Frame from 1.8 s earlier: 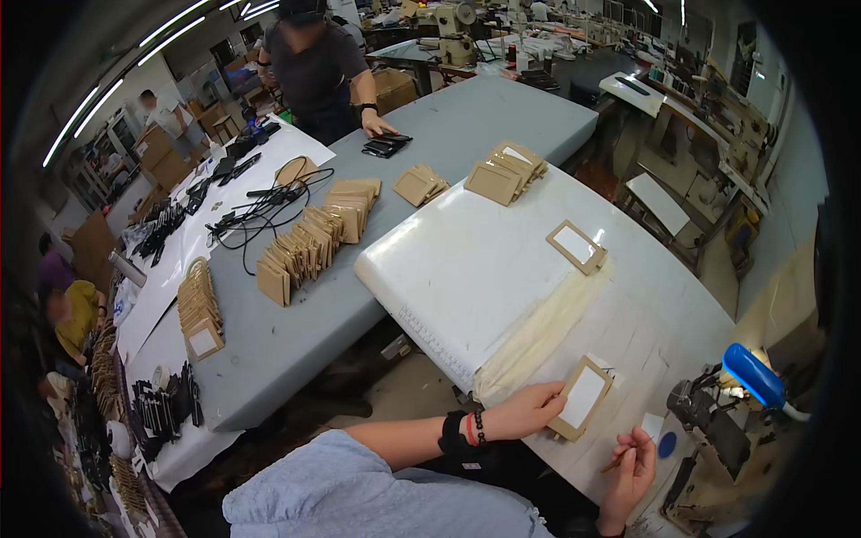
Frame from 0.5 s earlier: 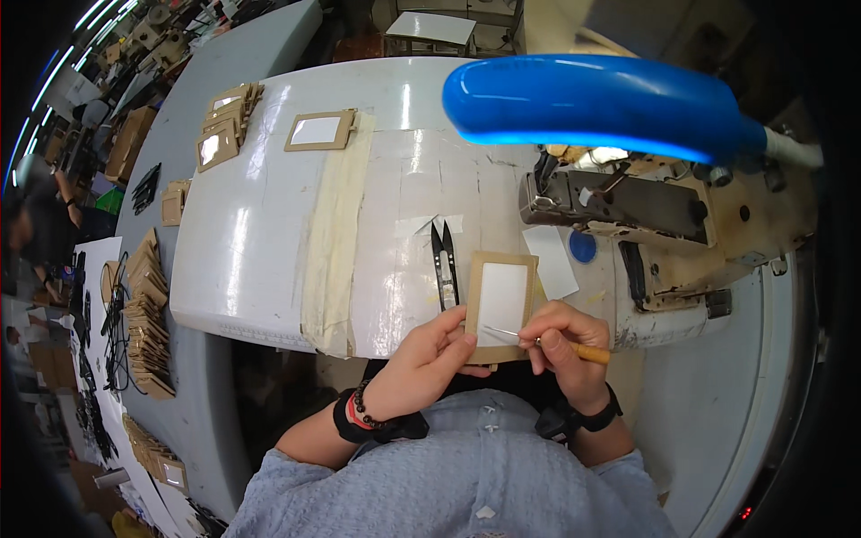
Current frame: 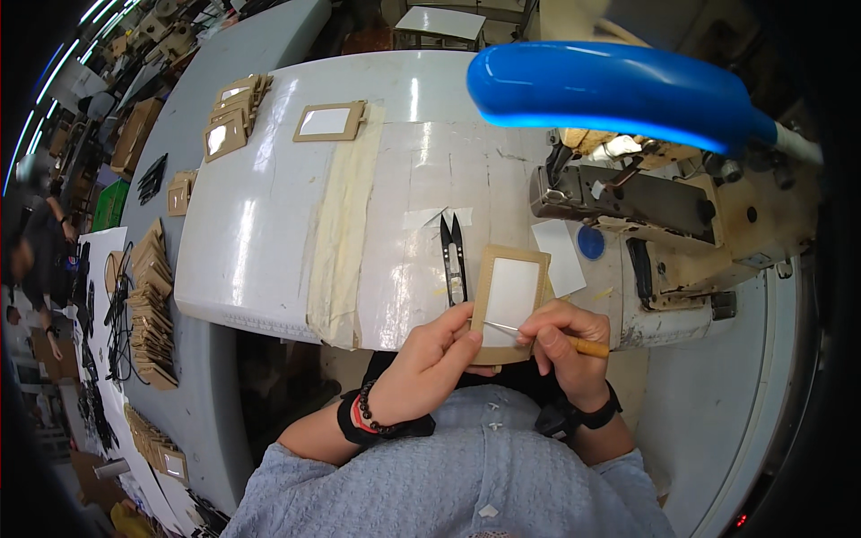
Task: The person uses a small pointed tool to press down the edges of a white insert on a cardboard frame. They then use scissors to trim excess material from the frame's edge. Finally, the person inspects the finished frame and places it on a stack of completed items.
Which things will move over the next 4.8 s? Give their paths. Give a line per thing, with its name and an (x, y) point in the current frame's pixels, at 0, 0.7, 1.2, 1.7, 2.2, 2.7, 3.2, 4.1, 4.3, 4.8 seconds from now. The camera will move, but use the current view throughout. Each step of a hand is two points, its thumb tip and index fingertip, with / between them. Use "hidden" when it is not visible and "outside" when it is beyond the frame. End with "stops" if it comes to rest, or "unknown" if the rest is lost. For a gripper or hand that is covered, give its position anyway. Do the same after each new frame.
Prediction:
tan frame with white insert: (511, 301) (501, 301) (497, 299) (496, 298) (497, 296) (495, 293) (491, 286) (486, 271) (480, 271) (492, 265)
awl with wooden handle: (549, 339) (539, 346) (535, 358) (532, 355) (529, 358) (520, 369) (516, 370) hidden hidden hidden
left hand: (478, 331)/(497, 313) (465, 332)/(490, 313) (461, 327)/(486, 311) (460, 327)/(484, 310) (461, 326)/(486, 308) (462, 321)/(485, 306) (465, 328)/(474, 308) (463, 301)/(484, 295) (458, 292)/(479, 286) (469, 272)/(487, 283)
right hand: (540, 332)/(526, 331) (526, 347)/(515, 343) (514, 359)/(512, 351) (512, 358)/(510, 349) (508, 360)/(508, 350) (493, 369)/(500, 357) (490, 364)/(498, 349) (514, 326)/(503, 309) (517, 323)/(507, 300) (541, 333)/(524, 284)

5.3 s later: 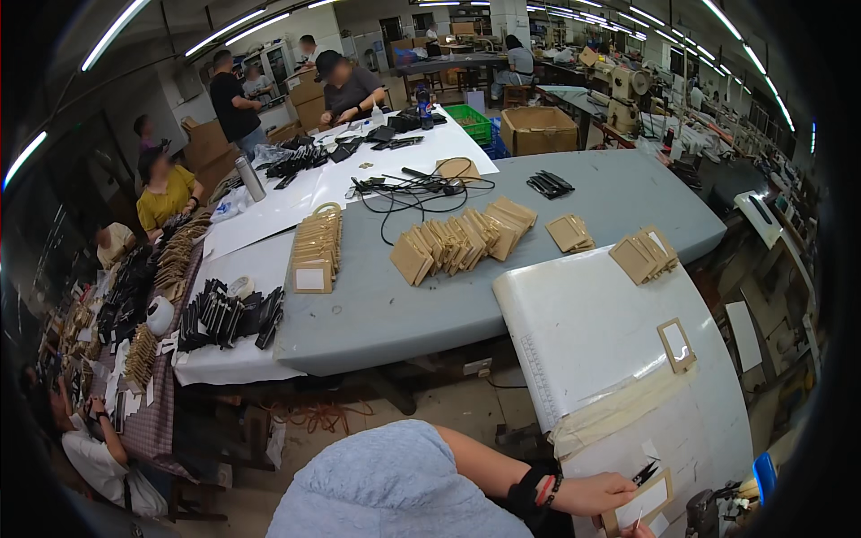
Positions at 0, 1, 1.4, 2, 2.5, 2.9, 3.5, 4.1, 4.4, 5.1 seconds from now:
left hand: (635, 492)/(625, 509) (636, 494)/(620, 511) (631, 505)/(622, 515) (616, 493)/(616, 506) (618, 495)/(619, 505) (620, 497)/(620, 505) (620, 496)/(622, 504) (619, 497)/(620, 504) (617, 495)/(618, 504) (607, 495)/(616, 498)
right hand: outside/(639, 526) outside/(637, 529) outside/(634, 532) outside/(619, 534) stops

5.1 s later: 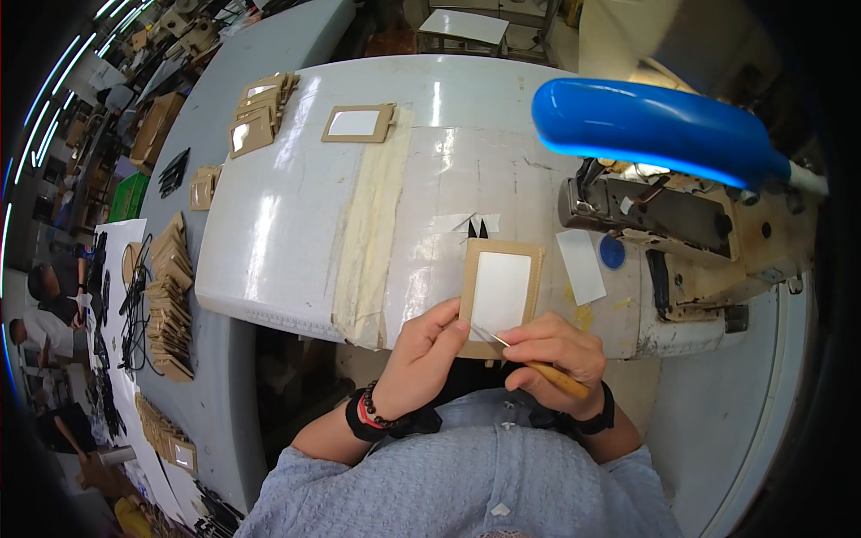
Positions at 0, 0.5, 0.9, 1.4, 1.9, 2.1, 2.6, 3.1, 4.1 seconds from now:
awl with wooden handle: (530, 362) (529, 359) (528, 363) (527, 367) (525, 366) (525, 366) (523, 367) (524, 367) (550, 331)
right hand: (502, 385)/(512, 352) (500, 382)/(511, 350) (498, 386)/(507, 352) (498, 388)/(506, 355) (496, 389)/(505, 355) (495, 390)/(505, 355) (494, 390)/(504, 356) (494, 379)/(504, 353) (535, 318)/(521, 326)

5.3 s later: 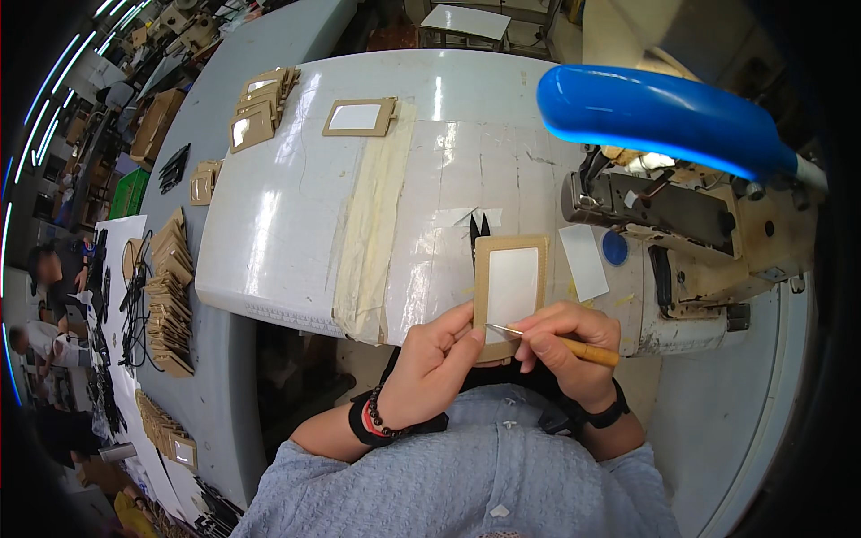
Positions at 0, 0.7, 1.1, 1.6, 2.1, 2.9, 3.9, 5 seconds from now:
awl with wooden handle: (554, 343) (553, 338) (548, 322) (555, 346) (553, 345) (551, 324) (531, 378) (550, 356)
right hand: (532, 338)/(526, 336) (530, 329)/(520, 332) (544, 302)/(525, 321) (537, 339)/(525, 337) (536, 337)/(524, 336) (538, 309)/(521, 328) (498, 382)/(510, 362) (527, 346)/(520, 343)

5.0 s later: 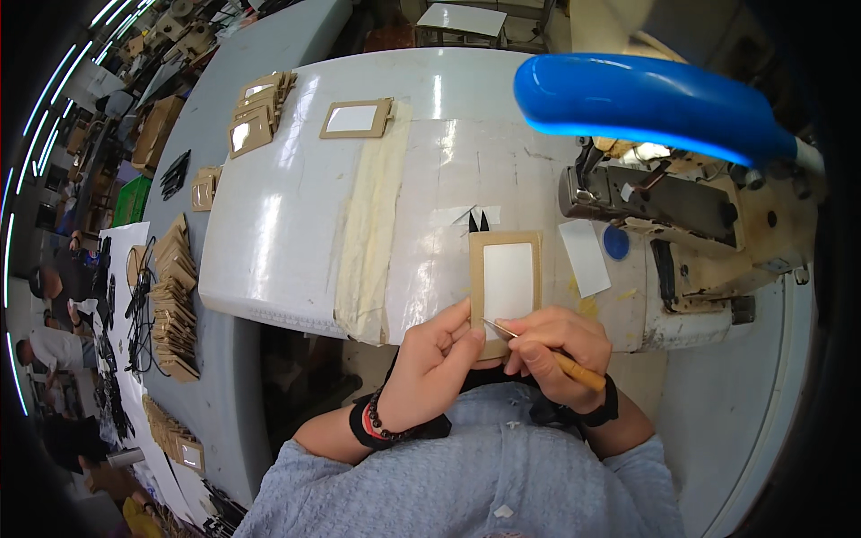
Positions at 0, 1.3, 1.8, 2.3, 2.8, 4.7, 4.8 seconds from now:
tan frame with white insert: (507, 291) (504, 288) (518, 299) (509, 276) (521, 299) stops
awl with wooden handle: (549, 354) (523, 382) (562, 318) (524, 367) (556, 312) (581, 325) (581, 329)
left hand: (478, 332)/(494, 291) (474, 336)/(484, 289) (482, 346)/(494, 299) (486, 325)/(505, 292) (485, 346)/(501, 316) stops
right hand: (526, 344)/(519, 341) (497, 375)/(504, 360) (546, 298)/(531, 329) (493, 376)/(510, 359) (544, 287)/(530, 327) (550, 313)/(549, 326) (550, 314)/(549, 327)

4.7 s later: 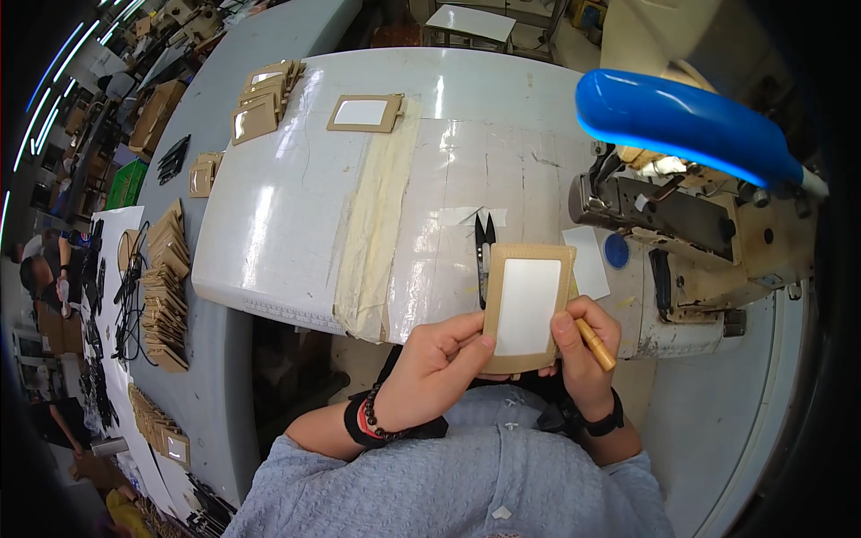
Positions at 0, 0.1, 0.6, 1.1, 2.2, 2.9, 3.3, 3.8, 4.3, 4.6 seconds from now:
awl with wooden handle: (585, 330) (585, 334) (584, 328) hidden (600, 360) (540, 373) (557, 362) (526, 373) (571, 363) (614, 317)
left hand: (488, 338)/(511, 321) (486, 334)/(511, 321) (488, 334)/(511, 317) (487, 335)/(511, 319) (485, 322)/(497, 299) (490, 330)/(506, 300) (491, 337)/(502, 300) (494, 330)/(511, 307) (477, 318)/(495, 302) (471, 320)/(492, 315)

